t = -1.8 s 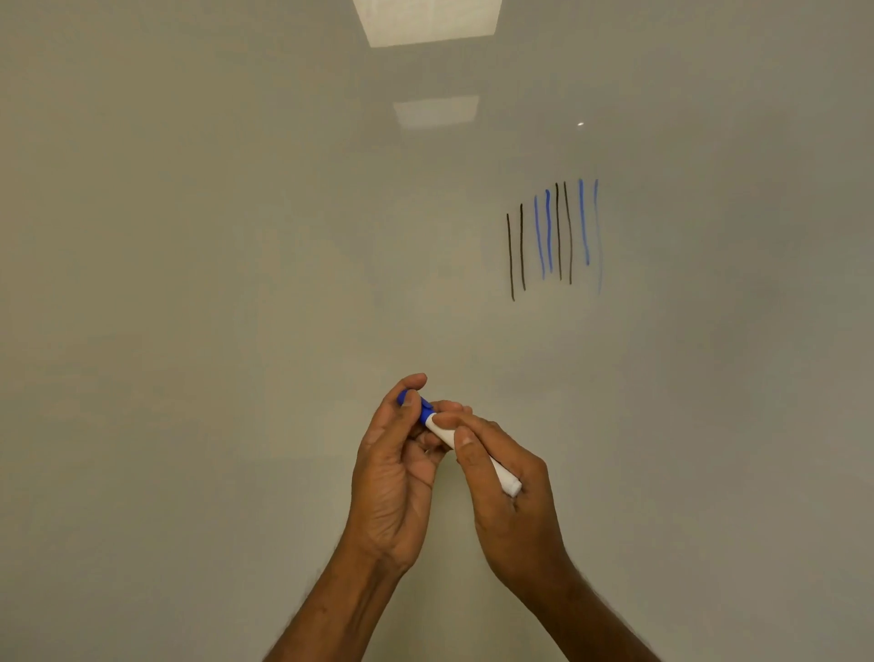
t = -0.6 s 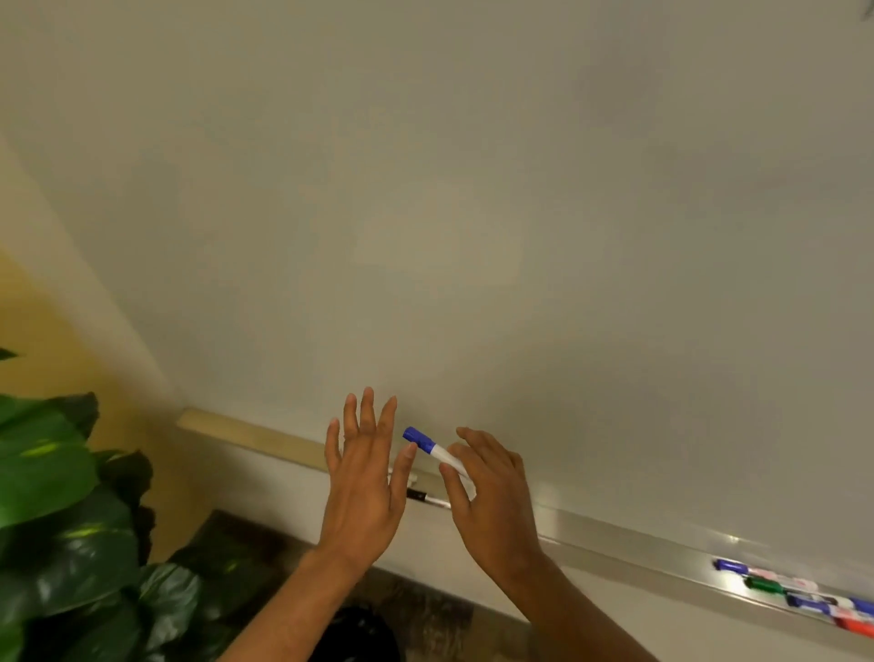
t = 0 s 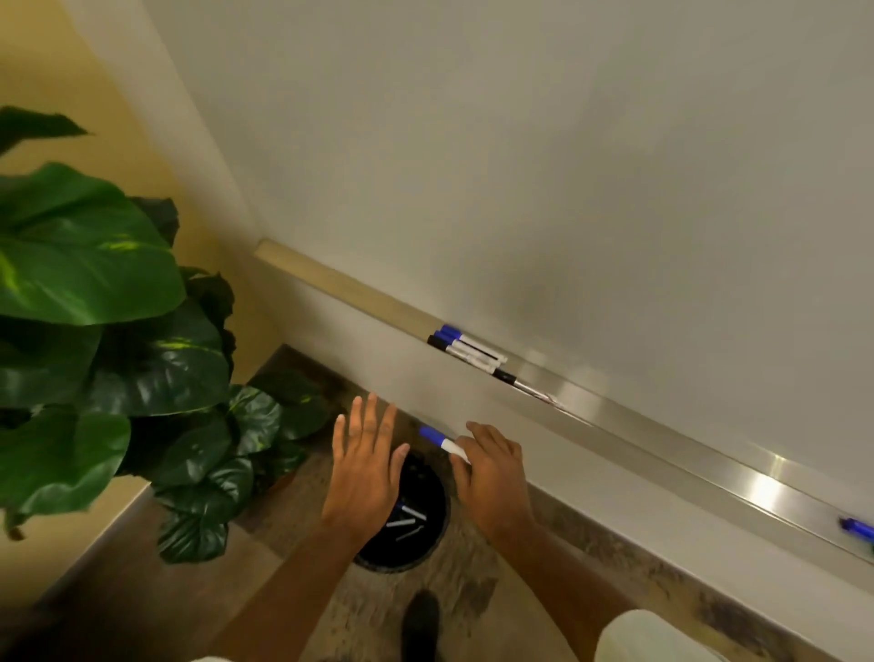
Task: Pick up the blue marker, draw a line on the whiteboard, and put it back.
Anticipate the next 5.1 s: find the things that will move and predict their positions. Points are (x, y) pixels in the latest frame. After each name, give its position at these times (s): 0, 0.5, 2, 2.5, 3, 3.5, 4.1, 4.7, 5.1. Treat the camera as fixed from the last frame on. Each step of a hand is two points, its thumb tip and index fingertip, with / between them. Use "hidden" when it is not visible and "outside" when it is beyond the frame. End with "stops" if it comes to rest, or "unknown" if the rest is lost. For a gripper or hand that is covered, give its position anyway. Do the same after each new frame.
blue-capped white marker: (447, 445) (398, 468) hidden hidden hidden (556, 549) (556, 549) (556, 549) hidden
blue marker with red-printed label: (860, 530) (860, 530) (860, 530) (860, 530) (860, 530) (860, 530) (871, 542) (846, 482) outside
left hand: (402, 445)/(389, 409) (359, 462)/(348, 434) (631, 467)/(598, 399) (774, 499)/(744, 415) outside/(841, 464) outside/(861, 486) (872, 550)/(827, 495) outside/(848, 465) outside
right hand: (458, 457)/(457, 447) (398, 468)/(404, 463) (674, 485)/(693, 440) (831, 522)/(870, 481) outside outside (848, 562)/(849, 530) outside outside

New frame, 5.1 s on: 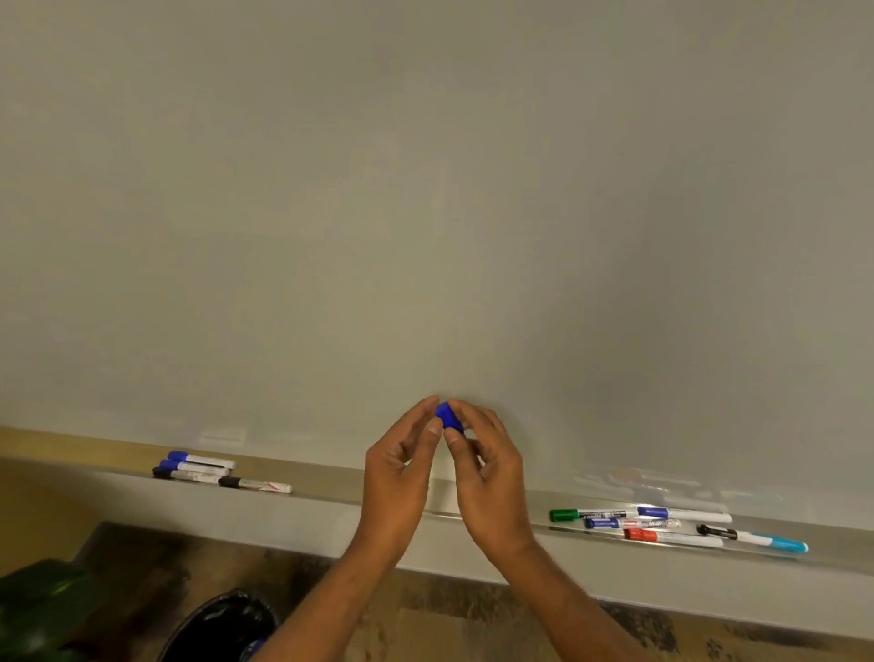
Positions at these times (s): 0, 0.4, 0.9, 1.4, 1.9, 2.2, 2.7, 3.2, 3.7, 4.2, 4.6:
blue marker with red-printed label: (457, 430) (454, 430) (402, 433) (326, 205) outside outside outside outside outside outside (376, 38)
left hand: (435, 428)/(437, 400) (429, 375)/(457, 364) (335, 304)/(373, 302) (77, 23)/(122, 14) outside outside outside outside outside outside outside
right hand: (453, 429)/(448, 401) (446, 388)/(433, 374) (374, 354)/(358, 426) (284, 141)/(243, 77) outside outside outside outside outside outside (262, 1)/outside

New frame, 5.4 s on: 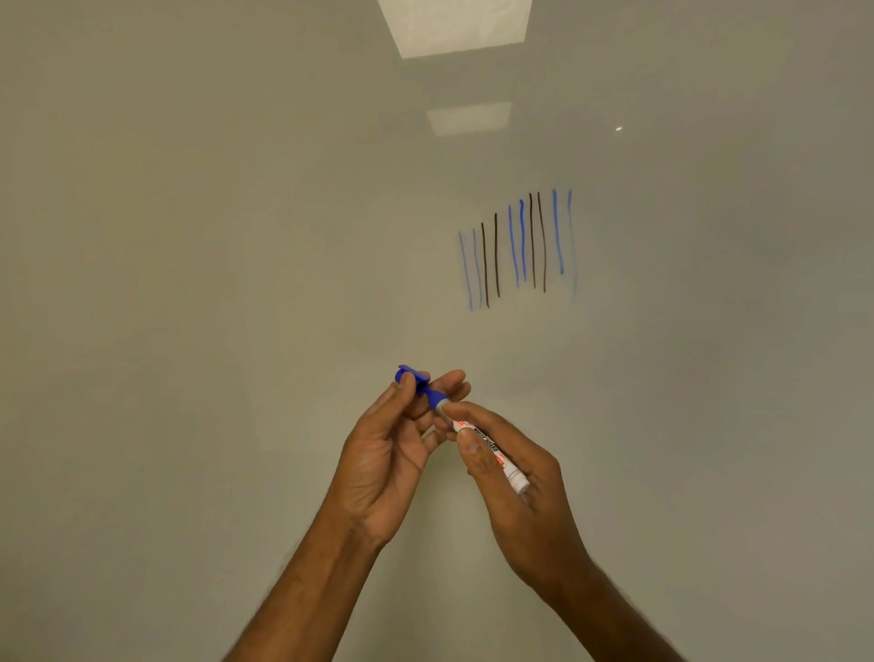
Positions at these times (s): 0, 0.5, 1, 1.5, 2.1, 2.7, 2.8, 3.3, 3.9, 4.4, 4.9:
blue marker with red-printed label: (475, 438) (464, 454) (464, 467) (460, 485) (405, 577) outside outside outside outside outside outside
left hand: (415, 382)/(438, 380) (418, 407)/(441, 400) (427, 424)/(447, 424) (421, 448)/(442, 443) (367, 557)/(381, 545) outside outside outside outside outside outside
right hand: (466, 430)/(445, 400) (457, 449)/(439, 422) (457, 463)/(438, 438) (454, 482)/(440, 461) (416, 588)/(413, 581) outside outside outside outside outside outside

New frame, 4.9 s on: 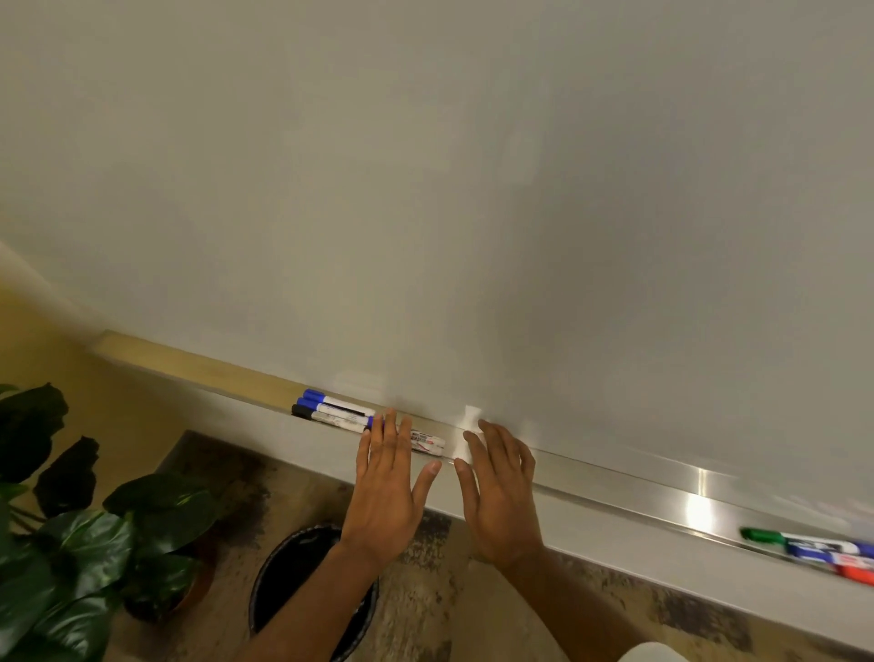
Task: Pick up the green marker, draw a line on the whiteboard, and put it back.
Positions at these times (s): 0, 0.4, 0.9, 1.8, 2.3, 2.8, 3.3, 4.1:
green marker: (796, 541) (796, 541) (796, 541) (737, 531) (733, 518) (729, 455) (777, 452) outside
left hand: (435, 463)/(404, 417) (540, 499)/(494, 432) (694, 549)/(645, 475) (756, 573)/(719, 503) (764, 558)/(739, 498) (812, 467)/(813, 441) outside outside
right hand: (462, 464)/(468, 438) (560, 495)/(570, 454) (749, 558)/(762, 514) (783, 576)/(776, 540) (763, 549)/(759, 520) (834, 492)/(838, 462) outside outside

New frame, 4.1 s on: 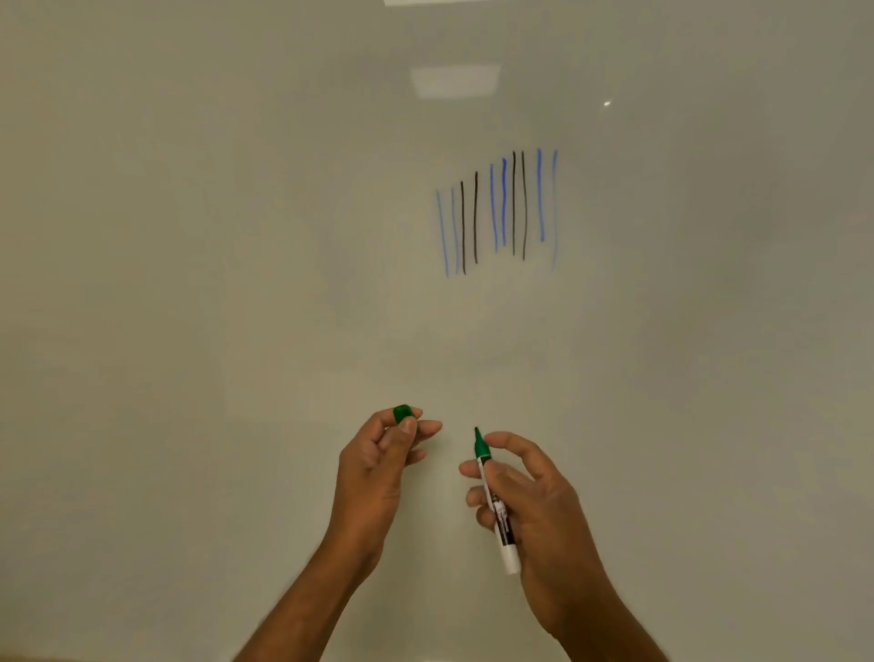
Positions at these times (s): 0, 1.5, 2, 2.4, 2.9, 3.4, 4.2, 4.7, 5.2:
green marker: (497, 502) (458, 285) (443, 246) (450, 302) (442, 350) (396, 385) (358, 455) (278, 601) outside
left hand: (406, 420)/(419, 412) (399, 257)/(397, 239) (400, 259)/(394, 238) (401, 261)/(393, 238) (351, 284)/(363, 272) (339, 341)/(356, 314) (304, 420)/(329, 395) (222, 587)/(230, 547) outside
right hand: (491, 465)/(479, 441) (442, 270)/(449, 255) (423, 232)/(434, 212) (433, 291)/(441, 271) (430, 343)/(417, 325) (392, 384)/(370, 355) (359, 467)/(354, 447) (277, 610)/(282, 591) outside

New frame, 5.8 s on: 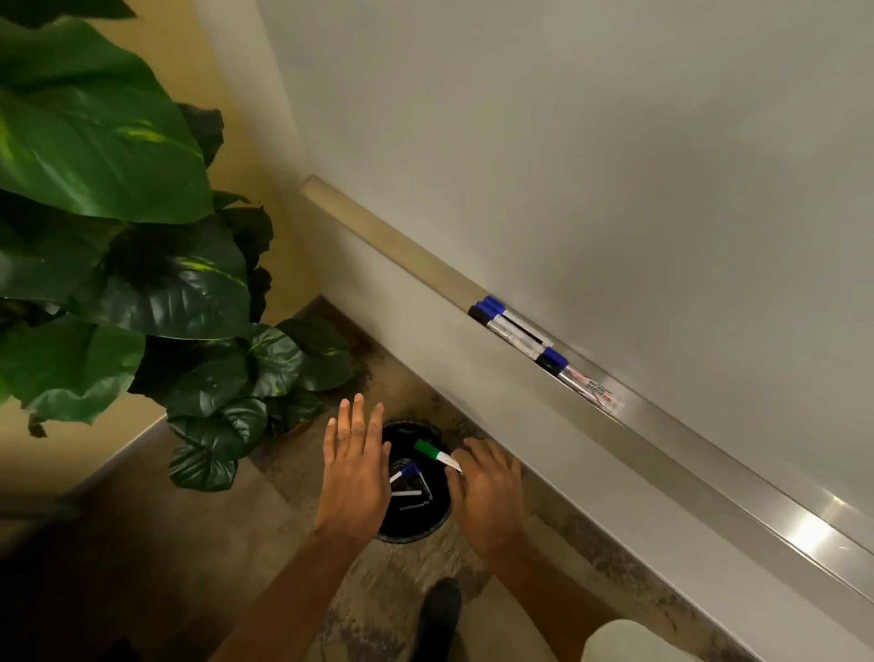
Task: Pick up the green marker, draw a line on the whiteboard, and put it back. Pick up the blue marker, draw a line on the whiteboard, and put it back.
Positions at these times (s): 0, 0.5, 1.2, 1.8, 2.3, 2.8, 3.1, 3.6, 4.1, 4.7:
green marker: (444, 457) (391, 464) hidden hidden hidden hidden hidden hidden hidden hidden
left hand: (383, 444)/(373, 410) (362, 446)/(352, 414) (487, 434)/(458, 383) (706, 484)/(679, 407) outside outside outside outside outside outside
right hand: (455, 468)/(455, 460) (410, 450)/(421, 438) (507, 452)/(519, 422) (733, 512)/(766, 468) outside outside outside outside outside outside

